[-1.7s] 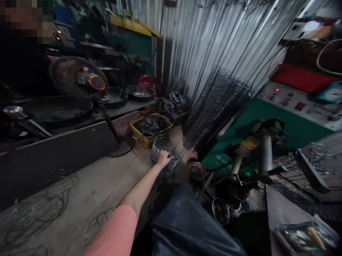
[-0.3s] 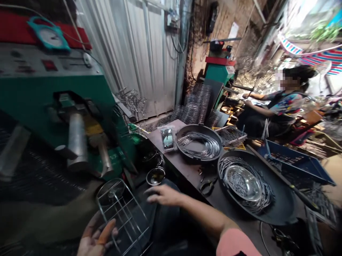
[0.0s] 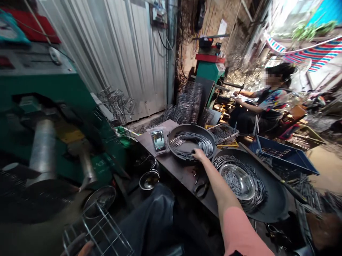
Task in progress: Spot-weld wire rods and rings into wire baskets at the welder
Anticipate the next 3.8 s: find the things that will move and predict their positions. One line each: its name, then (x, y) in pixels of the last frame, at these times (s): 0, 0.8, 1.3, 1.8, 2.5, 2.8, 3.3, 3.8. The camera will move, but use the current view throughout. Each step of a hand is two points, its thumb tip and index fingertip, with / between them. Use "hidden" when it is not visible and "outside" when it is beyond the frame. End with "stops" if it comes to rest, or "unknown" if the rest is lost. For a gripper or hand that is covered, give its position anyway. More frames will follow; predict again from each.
round wire basket: hidden hidden (62, 239) (62, 234) (65, 225) (64, 223) (70, 215) (68, 215)
U-shaped wire handle: (193, 149) (189, 129) (138, 167) (109, 175) (109, 173) (107, 173) (116, 181) (95, 186)
right hand: (189, 154)/(191, 155) (198, 132)/(197, 130) (147, 158)/(149, 157) (118, 170)/(118, 170) (120, 166)/(120, 166) (119, 165)/(119, 165) (132, 171)/(129, 170) (102, 181)/(99, 182)

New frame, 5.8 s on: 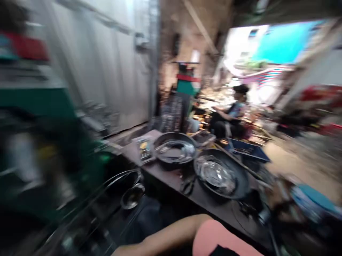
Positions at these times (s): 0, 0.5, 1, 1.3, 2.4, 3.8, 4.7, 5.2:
round wire basket: hidden hidden hidden outside outside (71, 228) (69, 223) (69, 222)
U-shaped wire handle: hidden hidden hidden (111, 215) (110, 202) (93, 201) (92, 197) (98, 194)
U-shaped wire handle: hidden hidden hidden (104, 211) (104, 199) (84, 193) (82, 187) (88, 183)

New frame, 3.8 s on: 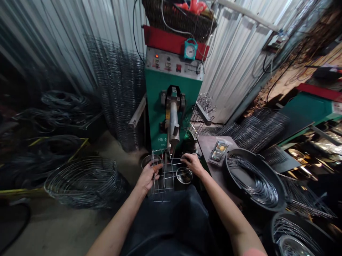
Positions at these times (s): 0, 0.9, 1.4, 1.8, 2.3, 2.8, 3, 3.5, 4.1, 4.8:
round wire basket: (162, 176) (163, 171) (163, 171) (163, 172) (162, 167) (163, 166) (162, 166) (151, 193) outside (166, 252)
U-shaped wire handle: (176, 169) (177, 166) (179, 167) (177, 167) (177, 165) (177, 163) (177, 161) (191, 182) (176, 164) (170, 161)
U-shaped wire handle: (175, 160) (176, 155) (179, 155) (178, 155) (177, 152) (178, 150) (178, 149) (191, 172) (176, 163) (170, 161)
left hand: (163, 165)/(158, 161) (164, 160)/(159, 157) (163, 160)/(158, 157) (164, 162)/(158, 159) (163, 158)/(156, 156) (162, 155)/(156, 152) (163, 155)/(157, 152) (133, 186)/(131, 186) (154, 183)/(156, 161) (158, 168)/(159, 162)
right hand: (180, 159)/(180, 160) (181, 154)/(178, 155) (185, 160)/(186, 161) (179, 159)/(182, 160) (179, 155)/(182, 157) (179, 152)/(182, 154) (179, 153)/(181, 155) (208, 177)/(207, 172) (188, 173)/(186, 167) (183, 165)/(180, 165)

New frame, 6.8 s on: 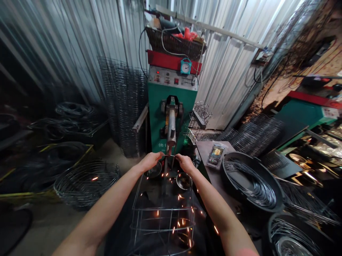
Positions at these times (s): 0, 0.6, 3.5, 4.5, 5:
round wire basket: (163, 226) (161, 220) (153, 199) (145, 199) (147, 204)
U-shaped wire handle: (169, 156) (169, 156) (178, 176) (170, 178) (167, 180)
U-shaped wire handle: (169, 156) (169, 156) (174, 171) (167, 173) (164, 176)
left hand: (162, 158)/(165, 157) (162, 157)/(164, 157) (156, 209)/(145, 200) (148, 210)/(138, 200) (150, 195)/(140, 180)
right hand: (177, 158)/(174, 158) (177, 159)/(175, 160) outside (176, 173)/(177, 179) (175, 173)/(175, 179)

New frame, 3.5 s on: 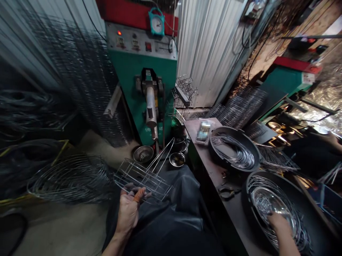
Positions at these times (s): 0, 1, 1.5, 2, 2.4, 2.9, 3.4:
round wire basket: (142, 182) (133, 183) (136, 187) (135, 185) (137, 172) (138, 167) (136, 165)
U-shaped wire handle: (165, 156) (156, 160) (154, 162) (159, 149) (160, 140) (159, 136) (155, 140)
U-shaped wire handle: (160, 153) (153, 156) (150, 159) (157, 146) (157, 138) (157, 134) (152, 137)
short wire rod: hidden (163, 155) (161, 155) (161, 152) (159, 144) (156, 138) hidden
left hand: (145, 190)/(133, 184) (137, 192)/(126, 186) (135, 179)/(121, 168) (157, 159)/(156, 155) (156, 151)/(154, 148) (155, 145)/(152, 143) (152, 143)/(148, 144)
right hand: (271, 217)/(267, 214) (162, 154)/(165, 160) (161, 154)/(163, 160) (161, 150)/(162, 155) (159, 143)/(160, 148) (158, 138)/(158, 142) (157, 163)/(156, 166)

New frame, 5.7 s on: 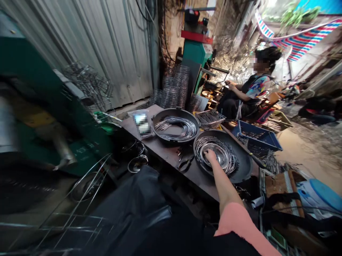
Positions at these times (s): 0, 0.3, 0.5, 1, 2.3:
round wire basket: hidden (64, 230) (56, 234) (33, 240) (24, 227)
U-shaped wire handle: hidden (99, 176) (94, 178) (66, 187) (53, 179)
U-shaped wire handle: hidden (89, 173) (85, 177) (55, 187) (44, 179)
short wire rod: hidden (192, 146) (144, 158) (73, 176) (56, 170)
right hand: (206, 152)/(206, 152) (191, 148)/(190, 147) (143, 158)/(145, 160) (68, 174)/(81, 180) (56, 173)/(67, 176)

